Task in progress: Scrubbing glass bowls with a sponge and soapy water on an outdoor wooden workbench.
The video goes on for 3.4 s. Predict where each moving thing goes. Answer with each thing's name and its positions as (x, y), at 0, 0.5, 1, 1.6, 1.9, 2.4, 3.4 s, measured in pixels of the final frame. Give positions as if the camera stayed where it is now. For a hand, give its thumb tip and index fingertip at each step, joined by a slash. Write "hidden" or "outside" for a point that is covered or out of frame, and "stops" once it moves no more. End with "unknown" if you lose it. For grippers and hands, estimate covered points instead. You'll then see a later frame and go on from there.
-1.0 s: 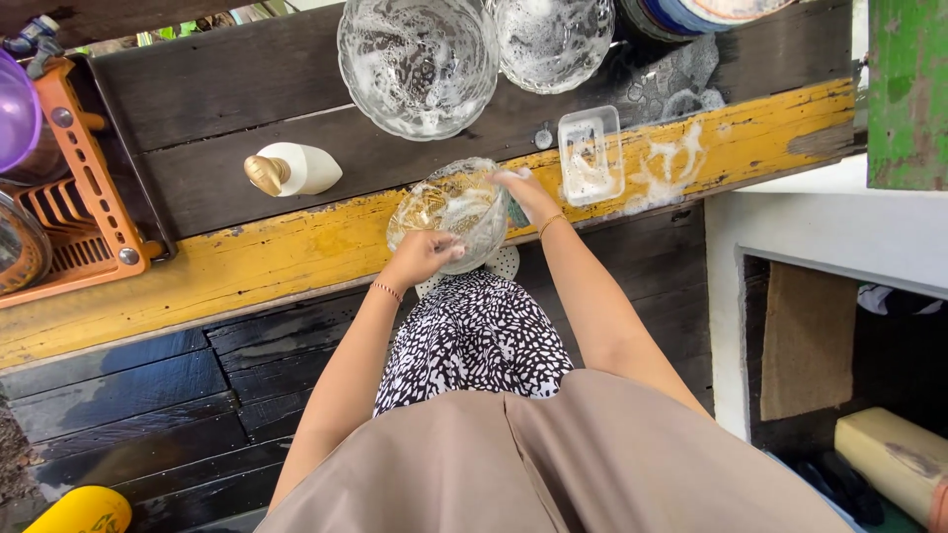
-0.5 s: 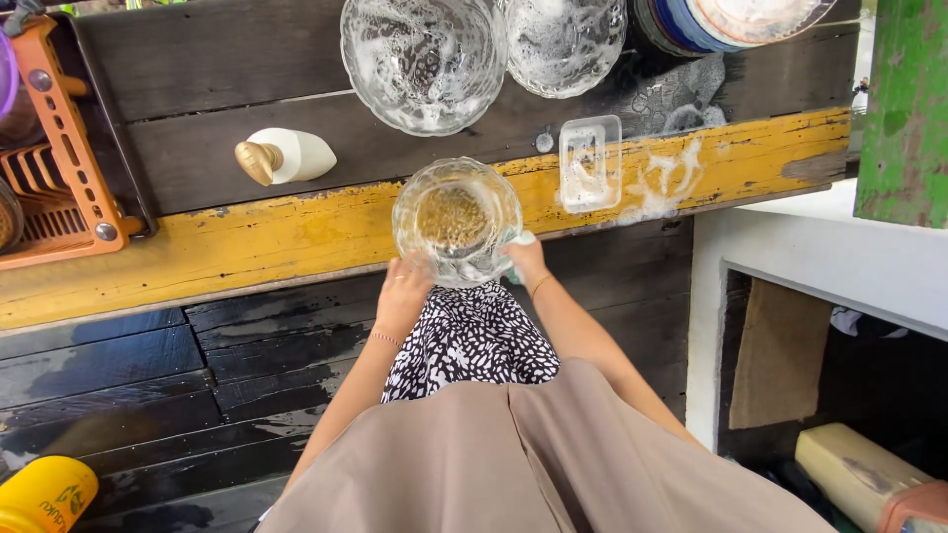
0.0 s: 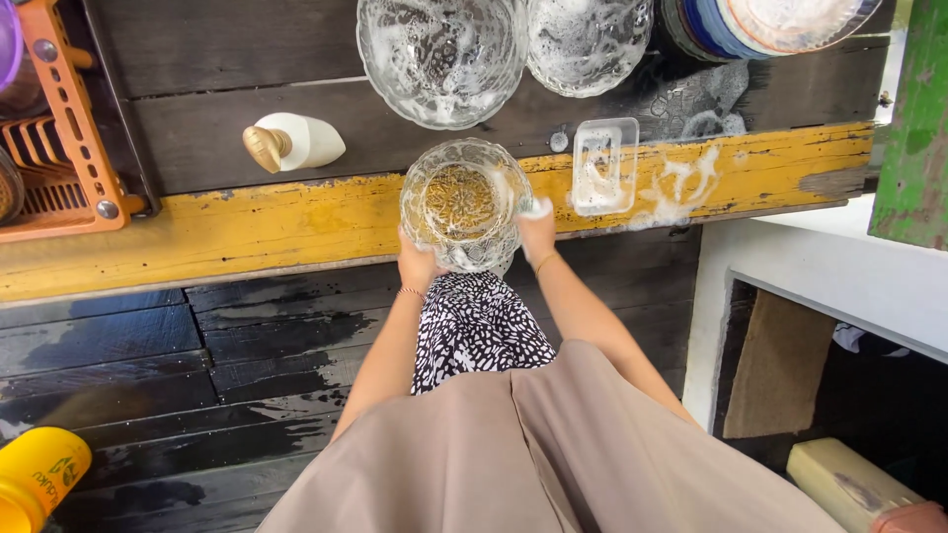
small patterned glass bowl: (465, 204) (453, 198) (451, 198) (446, 212) (445, 215) (472, 196) (516, 182)
green soapy sponge: (527, 207) (496, 261) (513, 210) (505, 186) (508, 226) (535, 212) (611, 190)
left hand: (432, 247)/(403, 223) (421, 231)/(388, 210) (394, 215)/(379, 185) (386, 224)/(382, 198) (389, 220)/(386, 192) (417, 217)/(413, 186) (496, 227)/(477, 214)
right hand: (507, 217)/(524, 201) (483, 232)/(501, 226) (494, 213)/(508, 199) (490, 204)/(503, 178) (487, 231)/(508, 208) (518, 211)/(544, 197) (621, 187)/(639, 175)

